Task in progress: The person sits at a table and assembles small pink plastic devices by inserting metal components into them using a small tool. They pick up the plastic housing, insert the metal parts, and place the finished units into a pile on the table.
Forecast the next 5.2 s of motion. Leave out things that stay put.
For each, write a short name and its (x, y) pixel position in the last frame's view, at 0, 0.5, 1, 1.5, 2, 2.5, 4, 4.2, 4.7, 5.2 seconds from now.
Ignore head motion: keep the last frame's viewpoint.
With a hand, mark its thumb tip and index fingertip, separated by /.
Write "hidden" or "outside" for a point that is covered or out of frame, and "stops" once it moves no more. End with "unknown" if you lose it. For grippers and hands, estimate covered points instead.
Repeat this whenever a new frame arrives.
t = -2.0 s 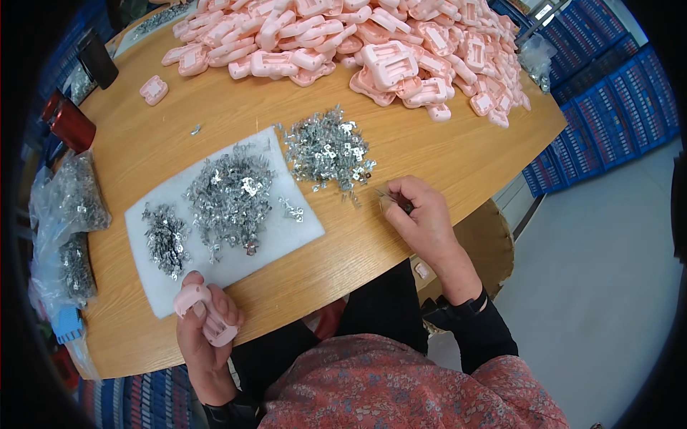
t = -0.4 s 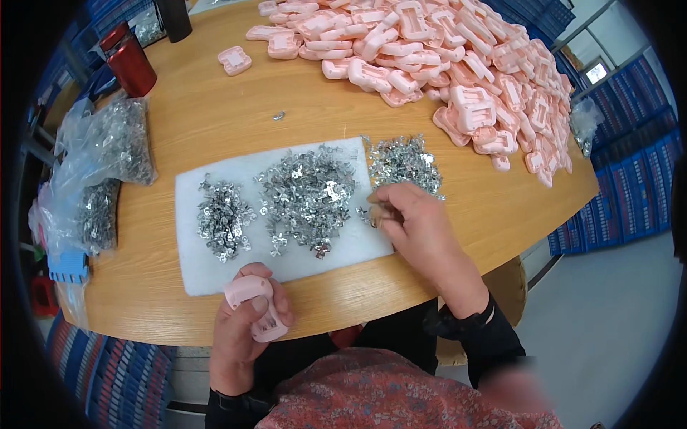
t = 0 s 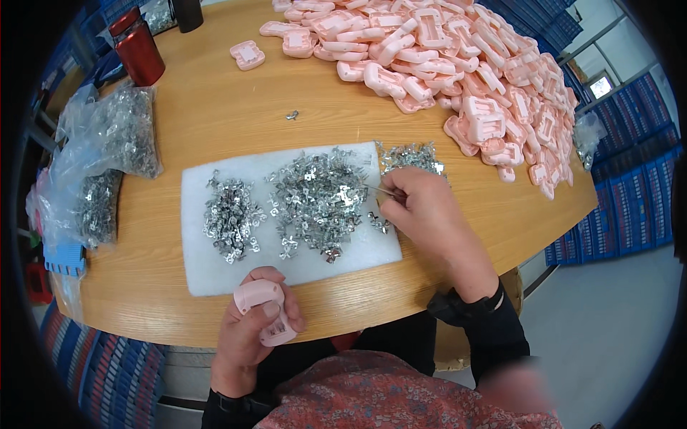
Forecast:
pink plastic housing: (266, 311) (266, 311) (267, 310) (313, 289) (327, 282) (332, 298) (345, 323) stops
metal tweezers: (389, 193) (376, 189) (392, 236) (419, 239) (376, 309) (380, 301) (378, 308) (378, 307) (381, 310) (373, 313)
small metal battery contact: hidden hidden hidden (392, 251) (364, 270) (357, 302) (359, 311) (359, 310) (362, 312) hidden
left hand: (273, 306)/(277, 274) (273, 306)/(279, 276) (273, 304)/(279, 272) (340, 288)/(333, 250) (354, 278)/(343, 242) (354, 303)/(351, 271) (324, 271)/(372, 286) (326, 272)/(372, 287) (326, 272)/(370, 291) (324, 270)/(371, 296)
right hand: (385, 202)/(388, 194) (368, 198)/(372, 188) (392, 243)/(390, 230) (402, 261)/(400, 243) (383, 295)/(381, 284) (379, 310)/(378, 295) (375, 318)/(378, 305) (375, 319)/(379, 305) (374, 322)/(378, 307) (375, 316)/(371, 304)

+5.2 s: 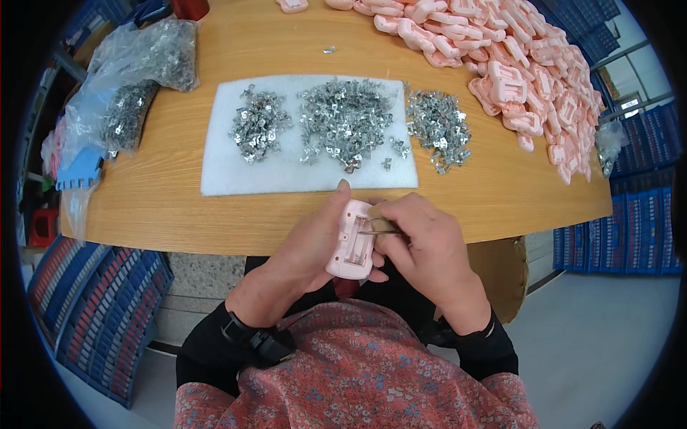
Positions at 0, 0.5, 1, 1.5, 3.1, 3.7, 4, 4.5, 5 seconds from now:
pink plastic housing: (353, 239) (352, 238) (347, 237) (335, 222) (336, 222) (337, 224) (352, 236) (361, 233) (338, 239)
metal tweezers: (383, 227) (408, 223) (379, 238) (371, 210) (363, 211) (373, 195) (379, 185) (403, 191) (387, 199)
left hand: (341, 183)/(383, 220) (341, 182)/(385, 210) (334, 179)/(376, 195) (319, 166)/(364, 182) (320, 167)/(366, 193) (321, 167)/(362, 189) (340, 182)/(385, 197) (349, 218)/(366, 190) (346, 221)/(371, 199)
right hand: (385, 234)/(384, 215) (381, 227)/(381, 206) (378, 243)/(370, 220) (386, 229)/(375, 205) (376, 221)/(360, 203) (379, 221)/(366, 198) (375, 217)/(368, 210) (396, 212)/(382, 206) (367, 223)/(377, 208)

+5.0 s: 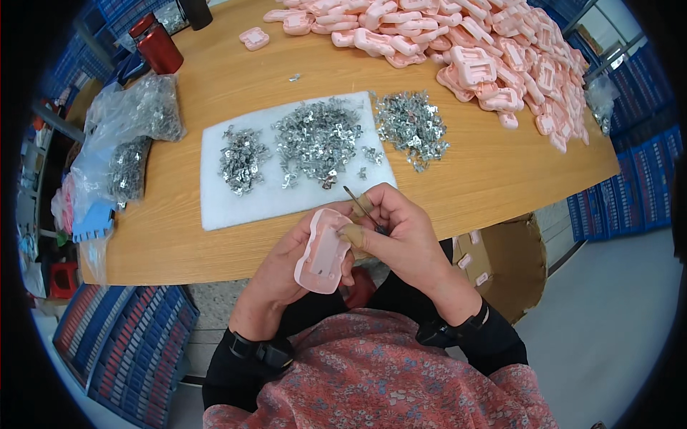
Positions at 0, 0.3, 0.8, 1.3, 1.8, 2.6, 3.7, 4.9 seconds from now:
pink plastic housing: (323, 251) (321, 250) (319, 244) (341, 248) (340, 232) (320, 212) (311, 221) (299, 225)
metal tweezers: (362, 207) (361, 200) (370, 221) (376, 229) (372, 234) (381, 202) (418, 207) (484, 155)
left hand: (324, 233)/(350, 209) (322, 230)/(349, 205) (321, 226)/(348, 204) (327, 214)/(362, 209) (325, 203)/(357, 198) (326, 225)/(307, 180) (324, 227)/(305, 183) (319, 231)/(298, 182)
right hand: (346, 232)/(354, 217) (353, 223)/(355, 218) (352, 230)/(353, 220) (366, 234)/(369, 225) (361, 233)/(359, 221) (359, 206)/(356, 191) (403, 207)/(407, 196) (473, 159)/(470, 165)

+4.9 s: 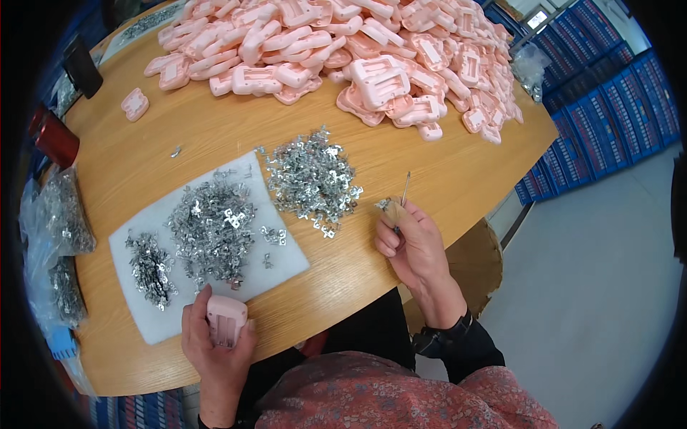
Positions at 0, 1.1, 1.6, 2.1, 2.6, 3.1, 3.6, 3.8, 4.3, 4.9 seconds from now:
pink plastic housing: (227, 321) (252, 331) stops
metal tweezers: (404, 197) (419, 200) (421, 202) (431, 202) stops
small metal battery contact: (383, 204) (391, 209) (390, 211) (407, 208) (407, 202) (406, 206) (406, 208) (405, 209) (408, 208) (410, 205)
left hand: (247, 324)/(207, 287) (261, 341)/(249, 307) (306, 241)/(334, 213) (186, 237)/(189, 223) (215, 264)/(213, 252) (193, 241)/(194, 225) (223, 266)/(229, 244) (233, 286)/(242, 265) (188, 215)/(183, 197) (163, 192)/(169, 187)
right hand: (392, 204)/(389, 212) (399, 209)/(396, 210) (398, 214)/(394, 209) (413, 208)/(412, 206) stops

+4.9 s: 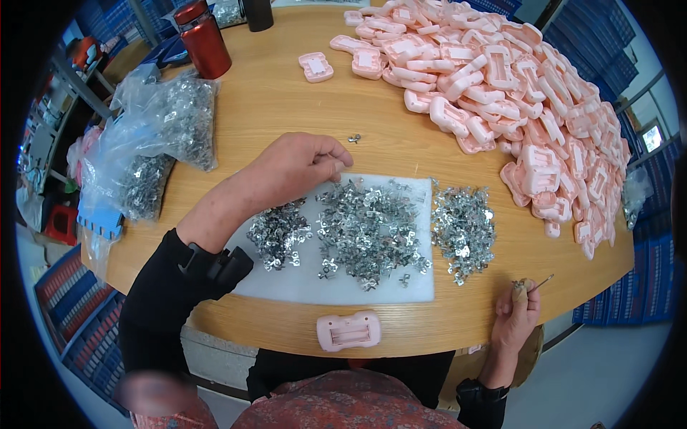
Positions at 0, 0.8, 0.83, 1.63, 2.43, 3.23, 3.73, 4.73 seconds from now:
metal tweezers: (538, 285) (411, 229) (411, 227) (508, 294) (505, 313) (507, 311) stops
small metal battery contact: (518, 283) (371, 262) (369, 262) hidden hidden hidden hidden hidden
left hand: (335, 167)/(339, 165) (348, 277)/(356, 260) (344, 276)/(353, 260) (158, 96)/(161, 97) (156, 18)/(157, 18) (284, 286)/(286, 271) (285, 245)/(288, 196) (295, 216)/(298, 207)
right hand: (521, 286)/(521, 285) (386, 260)/(382, 264) (382, 260)/(378, 264) (502, 287)/(501, 280) (500, 301)/(505, 293) (502, 302)/(506, 294) stops

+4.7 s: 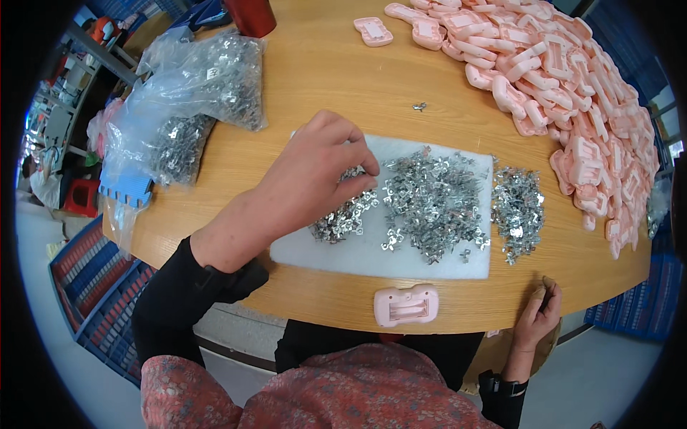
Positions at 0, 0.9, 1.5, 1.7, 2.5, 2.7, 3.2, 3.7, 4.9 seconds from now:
left hand: (360, 182)/(366, 172) (345, 212)/(355, 205) (291, 237)/(303, 228) (290, 238)/(297, 222) (328, 218)/(335, 207) (373, 212)/(385, 202) (380, 222)/(389, 216) (379, 226)/(385, 223) (422, 234)/(434, 223)

